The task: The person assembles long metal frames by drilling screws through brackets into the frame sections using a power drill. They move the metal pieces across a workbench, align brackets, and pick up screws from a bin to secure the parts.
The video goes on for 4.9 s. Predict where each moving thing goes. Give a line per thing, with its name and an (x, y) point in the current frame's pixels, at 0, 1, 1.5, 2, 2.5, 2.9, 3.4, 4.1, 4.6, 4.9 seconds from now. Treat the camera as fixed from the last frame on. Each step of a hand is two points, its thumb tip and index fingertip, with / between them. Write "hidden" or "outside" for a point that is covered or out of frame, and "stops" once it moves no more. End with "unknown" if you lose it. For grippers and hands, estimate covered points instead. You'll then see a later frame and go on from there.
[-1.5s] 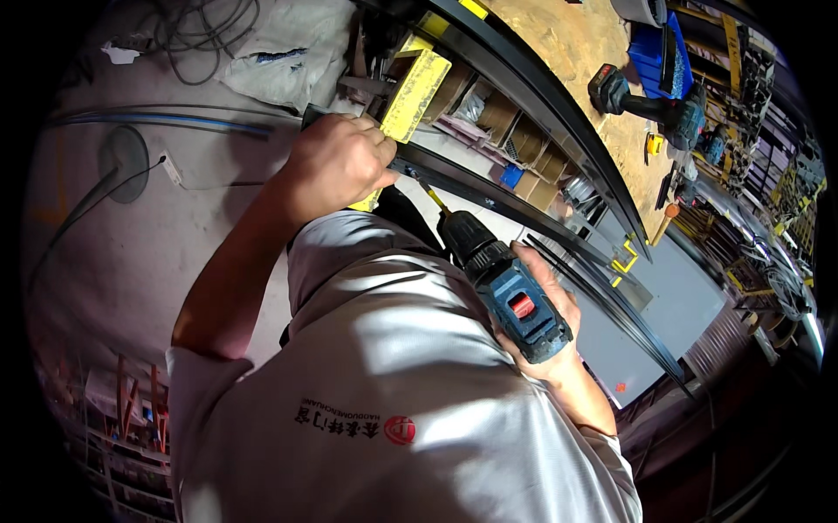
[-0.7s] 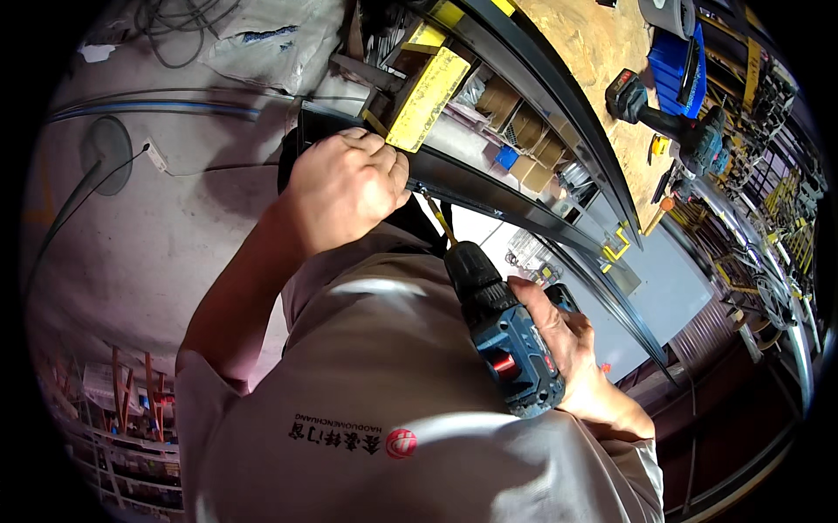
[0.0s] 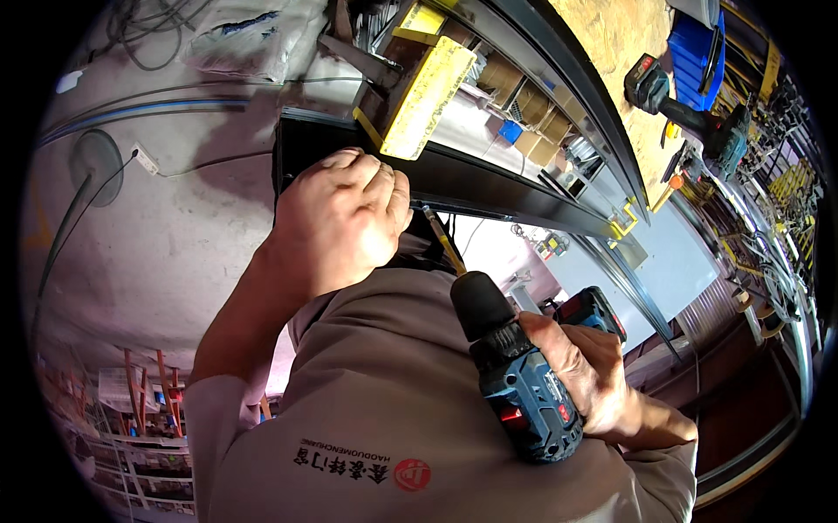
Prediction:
blue cordless drill with yellow bit: (521, 373) (518, 375) (528, 381) (608, 373) (645, 323) (694, 209) (694, 191) (685, 192) stops
wide black metal frame section: (465, 186) (455, 179) (508, 210) (516, 201) (559, 207) (573, 208) (585, 208) (570, 197) (585, 211) (619, 236)
left hand: (392, 220)/(394, 178) (393, 209)/(392, 184) (390, 197)/(386, 183) (379, 181)/(374, 149) (476, 198)/(466, 166) (556, 205)/(543, 197) (573, 212)/(566, 204) (584, 197)/(578, 207) (599, 220)/(594, 222) (615, 255)/(617, 250)
right hand: (524, 383)/(526, 327) (529, 380)/(519, 308) (518, 378)/(533, 279) (562, 367)/(597, 323) (622, 309)/(633, 297) (683, 187)/(692, 187) (666, 174)/(676, 176) (602, 209)/(595, 202) (605, 214)/(600, 226) (634, 240)/(633, 232)

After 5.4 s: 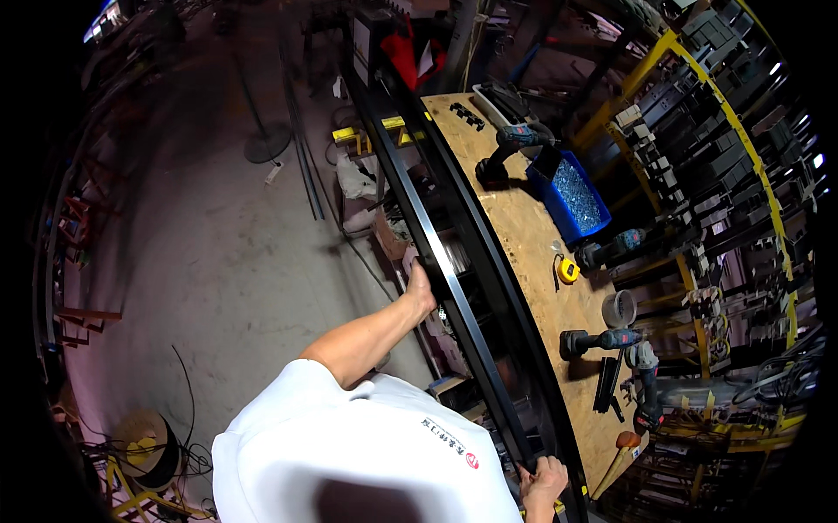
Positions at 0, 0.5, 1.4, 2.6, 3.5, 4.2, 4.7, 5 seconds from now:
wide black metal frame section: (452, 281) (431, 295) (468, 391) (486, 430) (469, 441) (473, 437) (443, 384) (420, 341)
clear protective film strip: hidden hidden hidden hidden outside outside (367, 363) (138, 145)
left hand: (417, 248)/(447, 252) (406, 251)/(430, 255) (449, 366)/(461, 356) (409, 254)/(415, 245) (476, 434)/(484, 424) (479, 443)/(491, 425) (332, 219)/(366, 236) unknown
right hand: (521, 469)/(538, 472) (491, 452)/(506, 454) (471, 397)/(476, 397) outside outside outside (524, 478)/(540, 469) (481, 464)/(502, 455)

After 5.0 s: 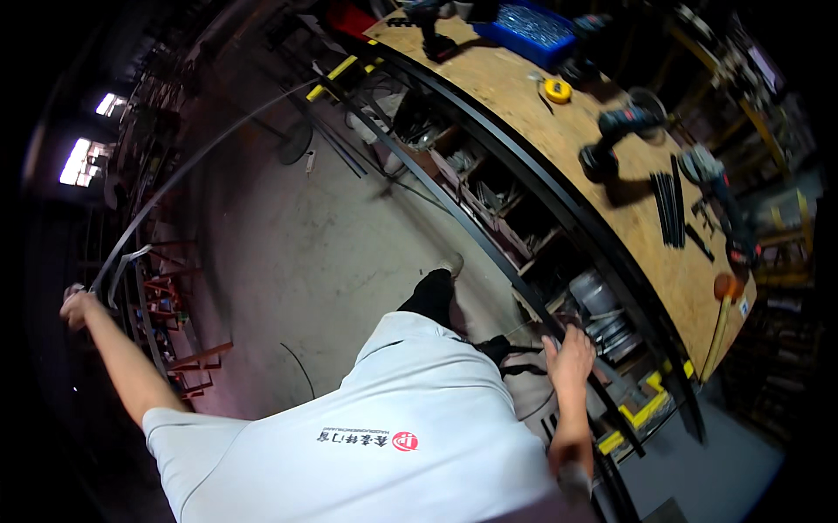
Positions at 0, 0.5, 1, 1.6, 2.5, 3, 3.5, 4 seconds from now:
wide black metal frame section: (478, 235) (443, 181) (436, 164) (615, 498) stops
clear protective film strip: (164, 190) (336, 131) (285, 76) (257, 49) (494, 498) outside outside hidden
left hand: (82, 264)/(78, 263) (336, 89)/(337, 104) (275, 60)/(280, 61) (259, 86)/(258, 98) (510, 467)/(480, 470) outside outside outside
right hand: (547, 339)/(569, 323) (449, 211)/(462, 194) (458, 212)/(469, 205) (363, 196)/(401, 145) outside outside outside outside

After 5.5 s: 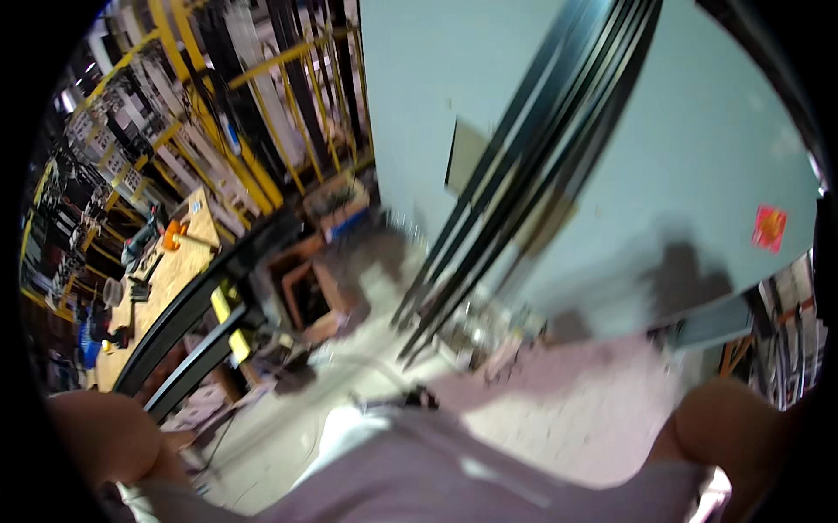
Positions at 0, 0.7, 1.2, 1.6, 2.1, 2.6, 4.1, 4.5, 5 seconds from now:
thin black metal strip: hidden hidden hidden hidden (575, 133) (609, 260) (152, 466) (128, 435) (133, 445)
left hand: (193, 421)/(198, 330) (96, 331)/(91, 248) (113, 454)/(71, 369) unknown

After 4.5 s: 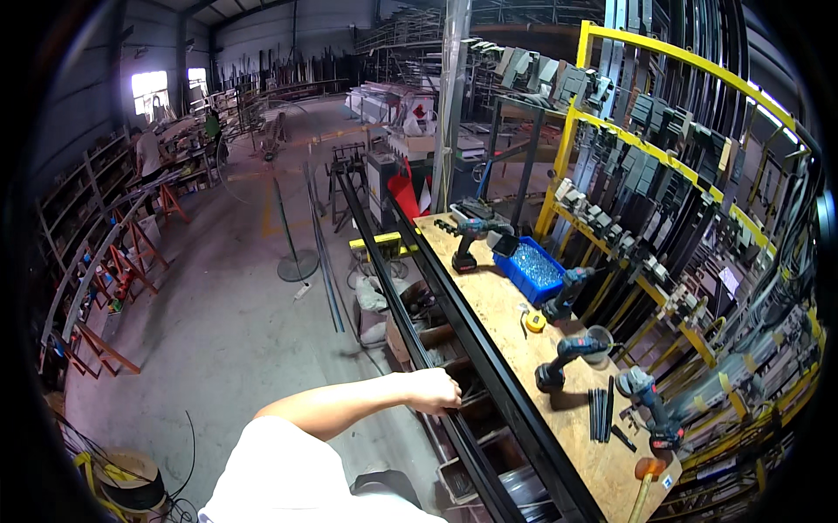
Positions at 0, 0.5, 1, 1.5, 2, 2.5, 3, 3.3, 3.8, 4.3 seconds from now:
wide black metal frame section: (426, 366) (426, 366) (426, 366) (426, 366) (426, 366) (450, 497) (444, 493) (443, 493) (437, 478) (413, 422)
thin black metal strip: (445, 408) (419, 354) (411, 353) (463, 492) (467, 493) (484, 518) (478, 515) (475, 515) (466, 483) (431, 417)
left hand: (443, 412)/(446, 402) (413, 353)/(417, 348) (404, 350)/(407, 345) (402, 332)/(406, 330) (433, 394)/(447, 394) (444, 429)/(460, 430) (440, 421)/(446, 418) (440, 420)/(447, 418) (435, 427)/(440, 421) (463, 434)/(466, 421)
right hand: outside outside (495, 515)/(508, 507) (485, 508)/(498, 502) outside outside outside outside outside outside

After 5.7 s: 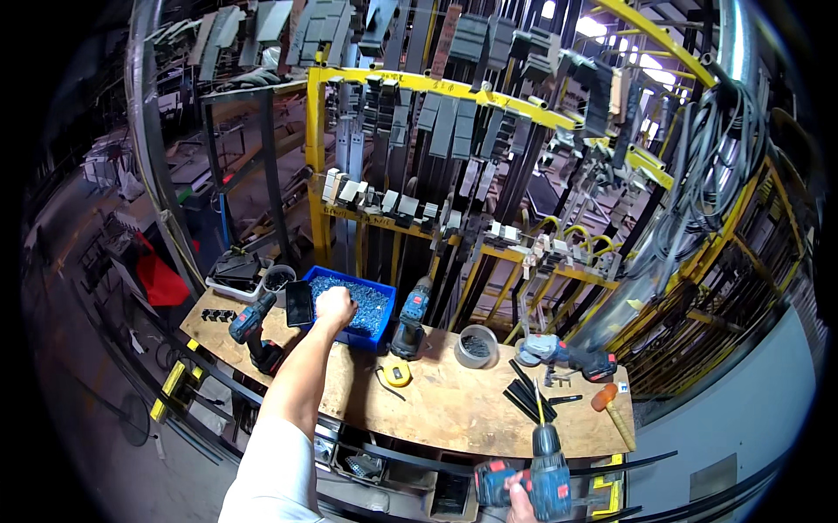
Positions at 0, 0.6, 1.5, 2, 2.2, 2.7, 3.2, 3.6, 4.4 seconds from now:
blue cordless drill with yellow bit: (540, 480) outside outside outside outside outside stops
wide black metal frame section: (354, 503) (354, 503) (354, 503) (354, 503) (412, 512) outside (381, 522) stops
thin black metal strip: (356, 497) (356, 497) (356, 497) (356, 497) (419, 510) (393, 522) (388, 521) outside outside
small silver screw: hidden outside outside (637, 514) (654, 504) (650, 498) stops
left hand: (351, 302)/(343, 303) outside (617, 518)/outside (628, 512)/(623, 511) (622, 515)/(626, 504) (615, 517)/(621, 508) stops
right hand: (500, 491)/(511, 477) outside outside outside outside outside stops

